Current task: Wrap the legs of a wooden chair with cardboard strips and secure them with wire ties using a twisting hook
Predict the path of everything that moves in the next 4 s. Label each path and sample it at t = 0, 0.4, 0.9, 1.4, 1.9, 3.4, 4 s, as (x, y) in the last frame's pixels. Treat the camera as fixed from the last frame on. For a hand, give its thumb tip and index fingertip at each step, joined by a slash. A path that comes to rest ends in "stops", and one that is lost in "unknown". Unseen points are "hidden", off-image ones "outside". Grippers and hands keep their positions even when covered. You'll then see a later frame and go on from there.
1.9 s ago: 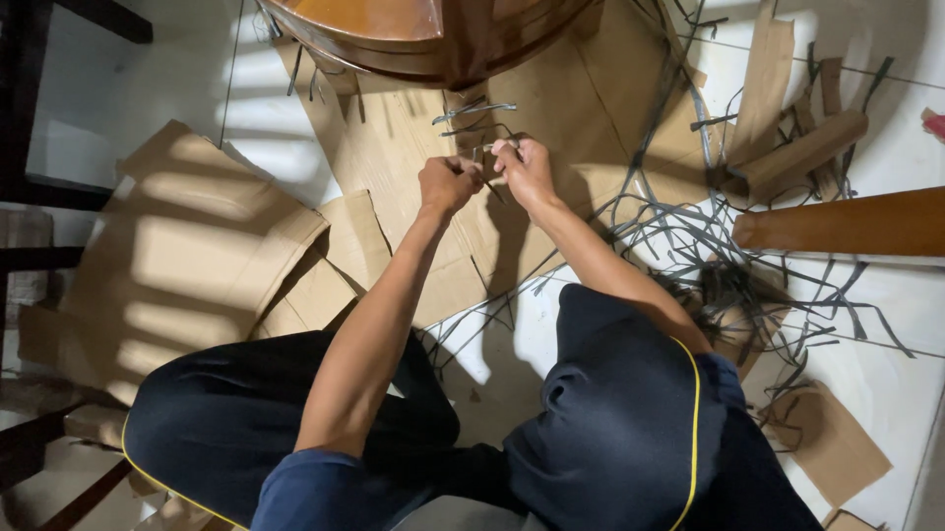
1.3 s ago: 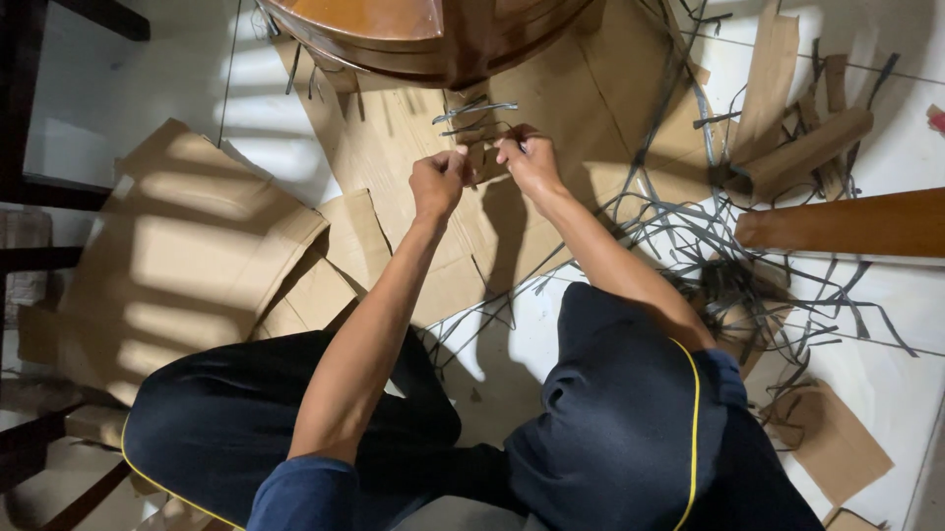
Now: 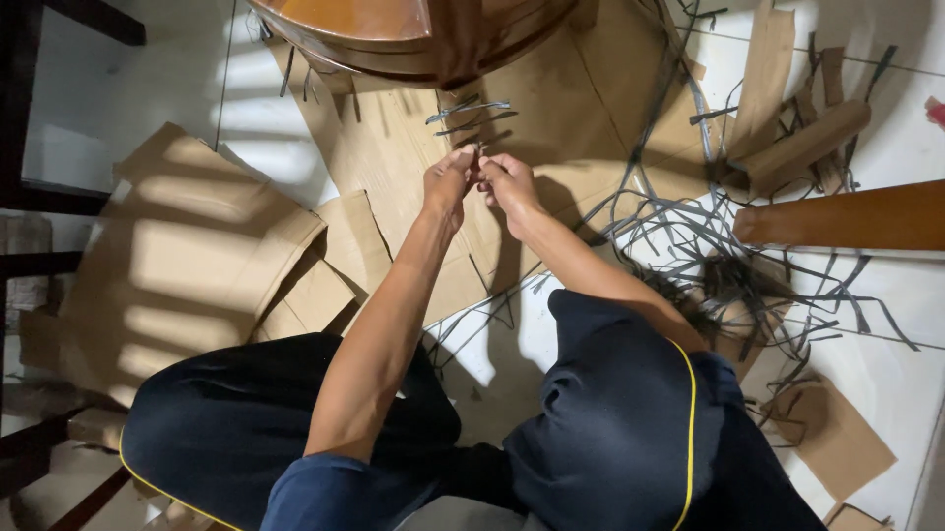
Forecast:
dark grey tie strip: (480, 153) (490, 144) (479, 145) (472, 150) (474, 143) (482, 135) (507, 154)
left hand: (473, 149)/(477, 148) (483, 147)/(479, 147) (476, 150)/(476, 152) (469, 151)/(468, 149) (465, 153)/(456, 144) (455, 150)/(452, 146) (499, 238)/(494, 231)
right hand: (482, 160)/(478, 166) (486, 157)/(482, 151) (479, 145)/(480, 139) (478, 162)/(468, 145) (479, 147)/(477, 148) (510, 132)/(501, 131) (628, 240)/(626, 234)

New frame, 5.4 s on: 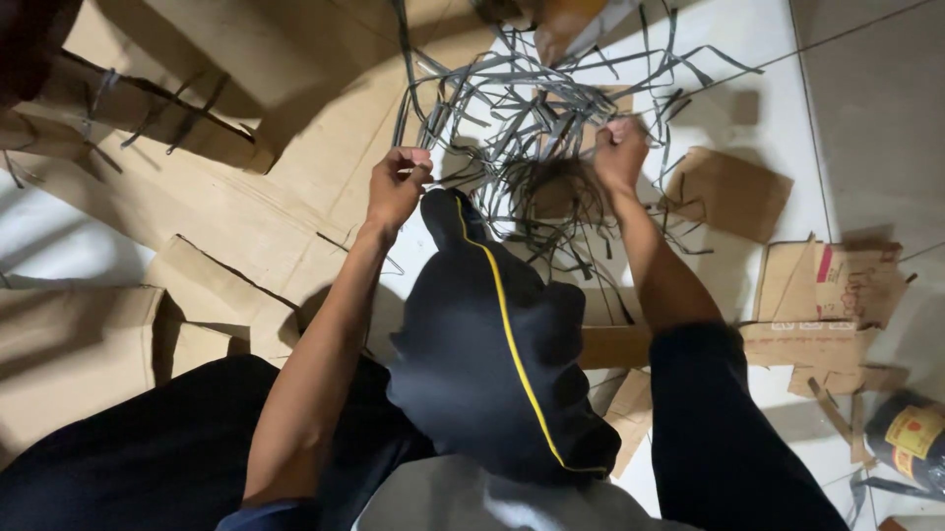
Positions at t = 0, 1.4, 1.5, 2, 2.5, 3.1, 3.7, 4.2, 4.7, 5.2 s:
dark grey tie strip: hidden hidden hidden (571, 205) (494, 96) (124, 148) (327, 171) (294, 158) (267, 161) (230, 140)
left hand: (430, 166)/(428, 159) (492, 180)/(492, 180) (487, 190)/(492, 191) (494, 222)/(500, 216) (492, 108)/(496, 72) (99, 134)/(128, 118) (227, 172)/(171, 149) (208, 157)/(167, 146) (196, 157)/(161, 142) (146, 144)/(151, 143)
right hand: (602, 133)/(606, 130) (564, 161)/(565, 157) (571, 182)/(573, 182) (589, 195)/(580, 193) (513, 91)/(507, 97) (141, 150)/(152, 165) (291, 112)/(291, 117) (274, 74)/(273, 75) (241, 137)/(228, 130) (237, 150)/(253, 148)

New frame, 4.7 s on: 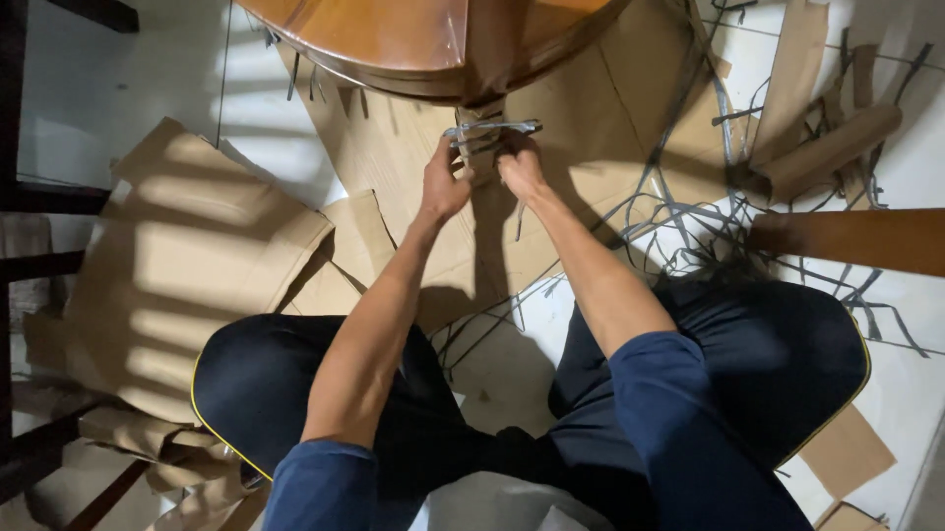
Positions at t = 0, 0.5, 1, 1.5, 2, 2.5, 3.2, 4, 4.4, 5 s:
dark grey tie strip: (517, 192) (505, 160) (475, 175) (479, 199) (493, 220) (497, 214) (481, 188) (480, 168) (483, 179) (493, 168)
left hand: (480, 164)/(462, 134) (450, 129)/(456, 132) (445, 175)/(462, 179) (479, 215)/(491, 220) (454, 200)/(462, 198) (486, 183)/(490, 176) (482, 176)/(485, 182) (479, 180)/(478, 175) (482, 179)/(477, 176) (454, 174)/(450, 179)
right hand: (500, 153)/(493, 141) (498, 167)/(503, 167) (503, 177)/(490, 175) (485, 181)/(472, 176) (486, 186)/(478, 185) (484, 193)/(481, 190) (488, 194)/(485, 194) (513, 172)/(524, 173) (500, 165)/(493, 165) (539, 154)/(536, 145)

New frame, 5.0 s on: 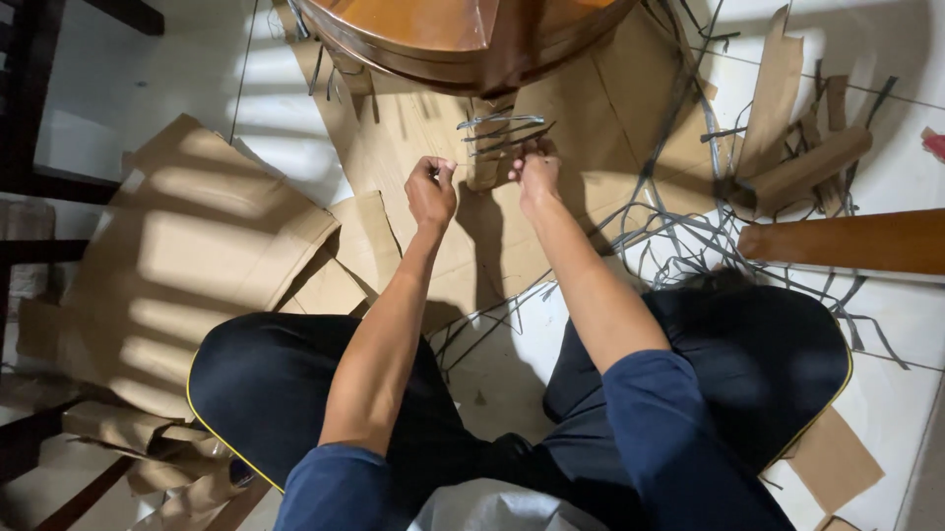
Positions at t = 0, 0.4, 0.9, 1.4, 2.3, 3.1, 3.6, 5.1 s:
dark grey tie strip: (487, 161) (488, 157) (477, 163) (472, 163) (468, 174) (478, 174) (489, 164) (484, 159)
left hand: (450, 164)/(446, 169) (472, 162)/(462, 149) (468, 169)/(463, 171) (456, 160)/(449, 164) (465, 166)/(466, 163) (471, 162)/(471, 163) (470, 167)/(468, 165) (452, 158)/(451, 159)
right hand: (530, 150)/(528, 142) (534, 149)/(552, 149) (491, 166)/(490, 168) (493, 166)/(491, 167) (473, 181)/(465, 180) (478, 172)/(479, 177) (477, 163)/(472, 161) (510, 155)/(501, 157)

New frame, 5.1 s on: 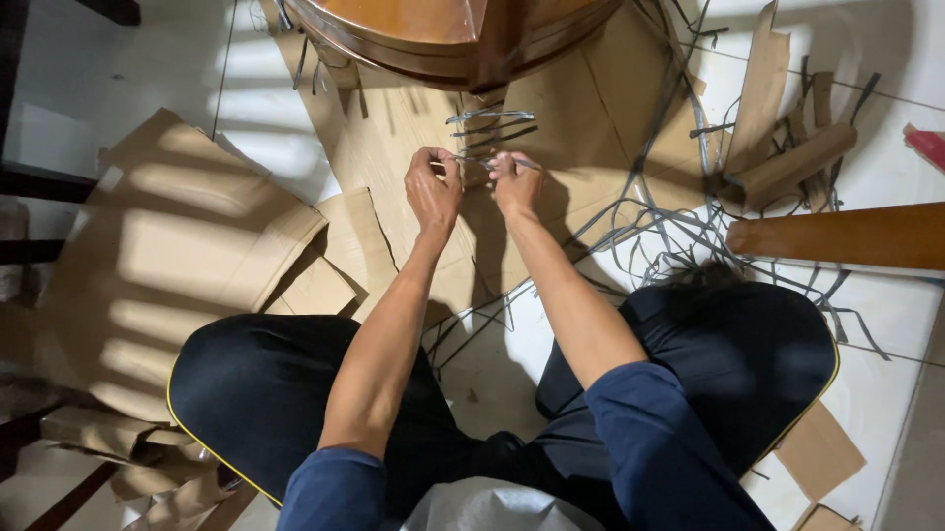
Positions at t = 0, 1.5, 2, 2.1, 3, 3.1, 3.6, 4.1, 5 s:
dark grey tie strip: (480, 161) (521, 154) stops
dark grey tie strip: hidden hidden hidden hidden hidden hidden (728, 443) (742, 412) (652, 203)
left hand: (447, 160)/(446, 161) (369, 457)/(379, 449) outside (356, 512)/(373, 522) (787, 307)/(805, 283) (752, 301)/(770, 291) (635, 311)/(641, 303) (628, 301)/(632, 292) (645, 182)/(658, 174)
right hand: (506, 156)/(497, 157) (540, 220)/(538, 218) (535, 227)/(534, 224) (534, 229)/(532, 225) (815, 473)/(837, 467) (830, 462)/(827, 454) (713, 444)/(725, 449) (736, 404)/(738, 408) (702, 247)/(688, 223)

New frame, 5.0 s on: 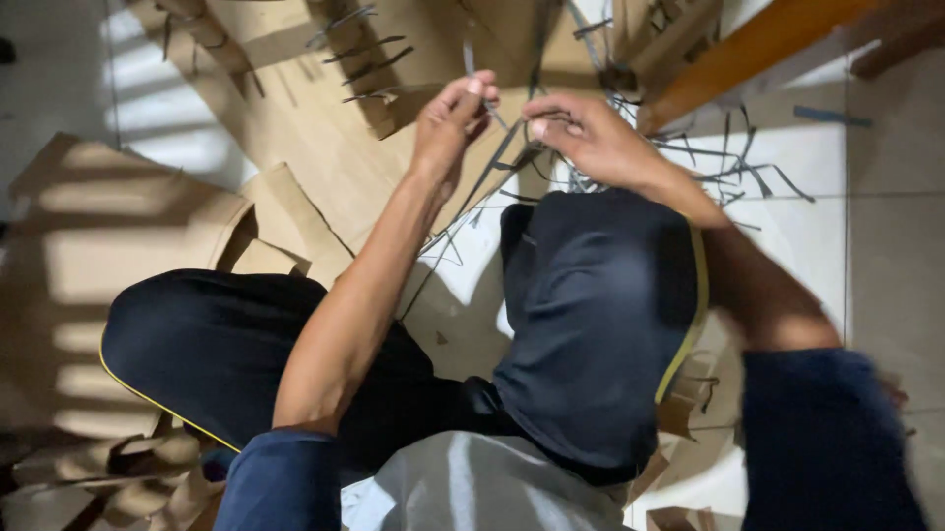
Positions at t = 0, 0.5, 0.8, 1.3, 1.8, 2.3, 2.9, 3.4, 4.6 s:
dark grey tie strip: (490, 106) (460, 125) (435, 139) (394, 146) (398, 147) (377, 147) (387, 154) (391, 165) (389, 148)
left hand: (479, 88)/(492, 79) (473, 125)/(474, 130) (423, 144)/(415, 141) (394, 140)/(356, 111) (406, 137)/(389, 111) (375, 142)/(369, 131) (370, 158)/(374, 159) (392, 165)/(392, 167) (381, 142)/(385, 140)
right hand: (540, 131)/(526, 114) (462, 116)/(459, 115) (467, 123)/(469, 125) (403, 120)/(405, 118) (406, 138)/(406, 134) (386, 150)/(402, 151) (403, 152)/(401, 140) (390, 153)/(387, 150) (399, 148)/(389, 146)

